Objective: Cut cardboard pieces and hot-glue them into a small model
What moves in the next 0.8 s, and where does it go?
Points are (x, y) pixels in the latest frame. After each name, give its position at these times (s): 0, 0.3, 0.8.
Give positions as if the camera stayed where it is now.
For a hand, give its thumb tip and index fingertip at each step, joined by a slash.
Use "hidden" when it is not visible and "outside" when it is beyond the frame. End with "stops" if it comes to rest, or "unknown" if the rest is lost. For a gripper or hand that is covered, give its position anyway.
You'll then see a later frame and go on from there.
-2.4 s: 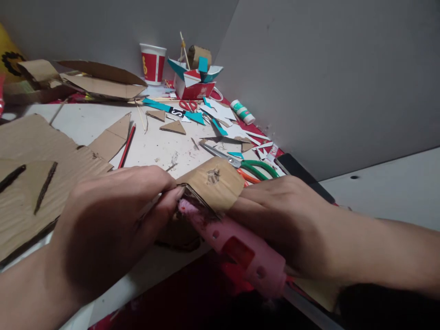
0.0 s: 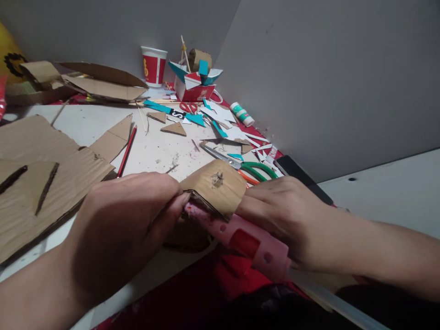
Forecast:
curved cardboard model: (205, 202) (204, 200) (220, 187)
left hand: (185, 199)/(186, 201) (185, 196)/(185, 199) (174, 200)/(181, 210)
right hand: (241, 226)/(243, 233) (241, 234)/(251, 239) unknown

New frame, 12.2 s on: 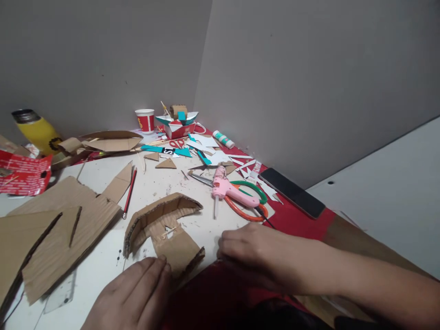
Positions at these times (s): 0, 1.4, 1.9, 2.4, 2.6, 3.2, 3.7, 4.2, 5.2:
pink hot glue gun: (225, 188) (225, 188) (229, 180) (273, 228) (226, 244) (205, 246) (208, 245) (218, 250) (228, 250)
short thin wooden stick: hidden hidden hidden (166, 251) (162, 246) (159, 247) stops
right hand: (229, 263)/(236, 276) (234, 196)/(227, 199) (241, 189)/(234, 182) (272, 254)/(252, 253) (227, 258)/(228, 261) (207, 260)/(210, 258) (209, 261)/(208, 258) (216, 263)/(216, 266) (227, 262)/(218, 258)

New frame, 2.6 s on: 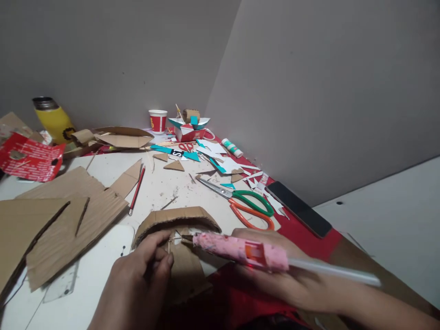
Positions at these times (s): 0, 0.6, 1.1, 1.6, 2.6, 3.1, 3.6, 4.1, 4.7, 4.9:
pink hot glue gun: (241, 251) (214, 251) (217, 250) (228, 257) (237, 257) (234, 206) (235, 212) stops
curved cardboard model: (179, 240) (179, 240) (179, 240) (179, 240) (179, 240) (179, 240) (180, 219) (187, 235) stops
left hand: (168, 253)/(172, 236) (164, 252)/(172, 241) (165, 250)/(170, 239) (164, 250)/(170, 241) (165, 249)/(170, 245) (170, 255)/(166, 261) (170, 244)/(169, 247) (184, 235)/(183, 242) (183, 226)/(181, 224) (184, 224)/(179, 223)
right hand: (238, 265)/(237, 269) (214, 265)/(217, 264) (216, 267)/(214, 264) (224, 270)/(223, 273) (236, 270)/(225, 265) (240, 216)/(236, 204) (217, 249)/(197, 221) (219, 284)/(213, 292) (219, 287)/(216, 286) (219, 287)/(214, 287)

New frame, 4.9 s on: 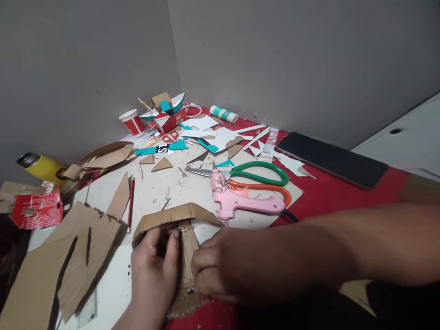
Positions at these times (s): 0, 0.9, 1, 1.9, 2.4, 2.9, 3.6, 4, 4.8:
curved cardboard model: (184, 244) (182, 247) (180, 247) (177, 256) (179, 247) (184, 247) stops
short thin wooden stick: hidden hidden hidden (173, 240) (175, 234) stops
left hand: (175, 234)/(173, 232) (169, 260)/(171, 247) (166, 263)/(169, 254) (177, 254)/(173, 269) (177, 246)/(176, 256) (181, 242)/(179, 253) (179, 244)/(178, 245) (180, 244)/(177, 238) (176, 256)/(173, 266)
right hand: (219, 297)/(215, 297) (219, 291)/(218, 295) (219, 292)/(215, 296) (203, 268)/(178, 239) (172, 216)/(162, 215) (173, 215)/(164, 213) (175, 216)/(168, 216) stops

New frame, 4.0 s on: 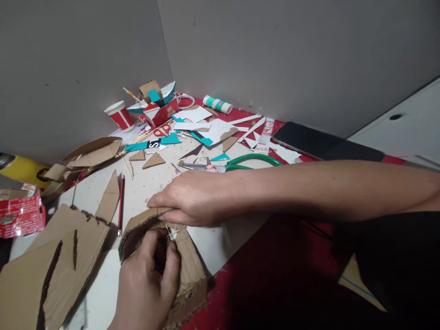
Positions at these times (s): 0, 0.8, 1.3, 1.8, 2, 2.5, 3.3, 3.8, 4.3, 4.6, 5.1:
left hand: (173, 246)/(170, 240) (169, 260)/(166, 271) (165, 264)/(169, 254) (166, 261)/(173, 252) (167, 260)/(173, 250) (165, 255)/(167, 243) (165, 259)/(169, 242) (167, 256)/(170, 237) (166, 258)/(170, 237) stops

